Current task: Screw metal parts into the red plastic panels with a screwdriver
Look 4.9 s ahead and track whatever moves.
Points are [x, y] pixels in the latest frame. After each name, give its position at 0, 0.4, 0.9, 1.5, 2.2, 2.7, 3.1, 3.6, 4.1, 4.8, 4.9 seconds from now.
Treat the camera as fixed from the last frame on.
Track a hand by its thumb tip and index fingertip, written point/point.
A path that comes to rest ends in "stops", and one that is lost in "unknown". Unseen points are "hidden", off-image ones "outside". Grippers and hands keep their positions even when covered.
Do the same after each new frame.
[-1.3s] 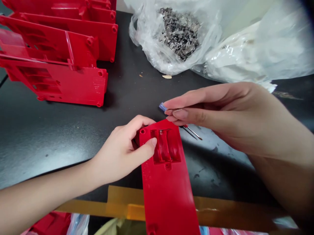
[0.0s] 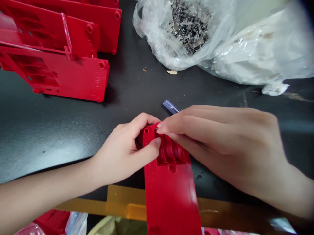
red plastic panel: [171, 181] [171, 180] [171, 182] [171, 184] [171, 188] [171, 189] [171, 189] [172, 183] [170, 178] [171, 181] [171, 181]
screwdriver with translucent blue handle: [181, 116] [181, 116] [181, 116] hidden [234, 117] [235, 123] hidden hidden hidden hidden hidden
right hand: [173, 128]/[168, 137] [176, 125]/[172, 139] [186, 118]/[175, 122] unknown

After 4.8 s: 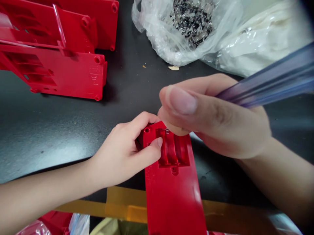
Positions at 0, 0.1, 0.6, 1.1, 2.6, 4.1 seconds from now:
left hand: [158, 141]/[162, 133] [157, 141]/[162, 133] [156, 142]/[163, 131] [157, 139]/[159, 134] [158, 130]/[157, 131] unknown

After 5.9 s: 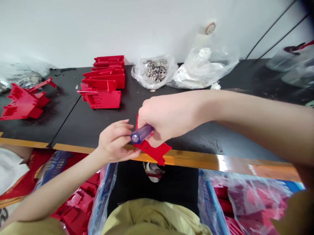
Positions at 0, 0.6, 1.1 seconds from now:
screwdriver with translucent blue handle: [144, 133] [122, 147] [133, 147]
right hand: [150, 141]/[159, 138] [130, 144]/[134, 144] [139, 144]/[143, 145]

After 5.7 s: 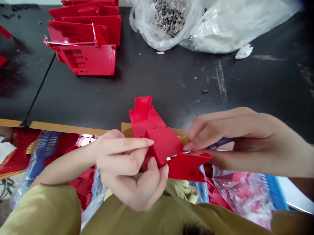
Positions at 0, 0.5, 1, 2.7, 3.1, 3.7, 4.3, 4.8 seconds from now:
red plastic panel: hidden hidden outside [174, 208] [172, 204] [175, 186] [164, 182] [148, 179]
screwdriver with translucent blue handle: [209, 146] [222, 147] outside [195, 206] [192, 201] [193, 185] [191, 175] [169, 166]
right hand: [196, 154]/[191, 160] [206, 155]/[208, 171] outside outside/[190, 209] [185, 234]/[189, 204] [197, 191]/[188, 185] [181, 174]/[182, 167] [164, 164]/[162, 163]

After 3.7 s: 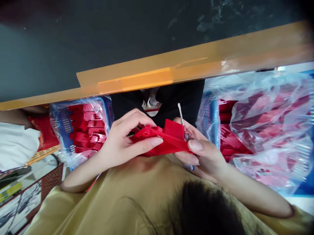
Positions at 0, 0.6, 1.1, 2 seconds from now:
red plastic panel: [159, 140] [153, 138] [143, 138] [144, 136]
screwdriver with translucent blue handle: [186, 136] [190, 124] [167, 120] [176, 122]
left hand: [158, 140]/[156, 130] [162, 126]/[157, 123] [154, 126]/[154, 122] [153, 120]/[147, 123]
right hand: [187, 142]/[181, 136] [174, 126]/[179, 118] [159, 119]/[158, 119] [162, 123]/[162, 118]

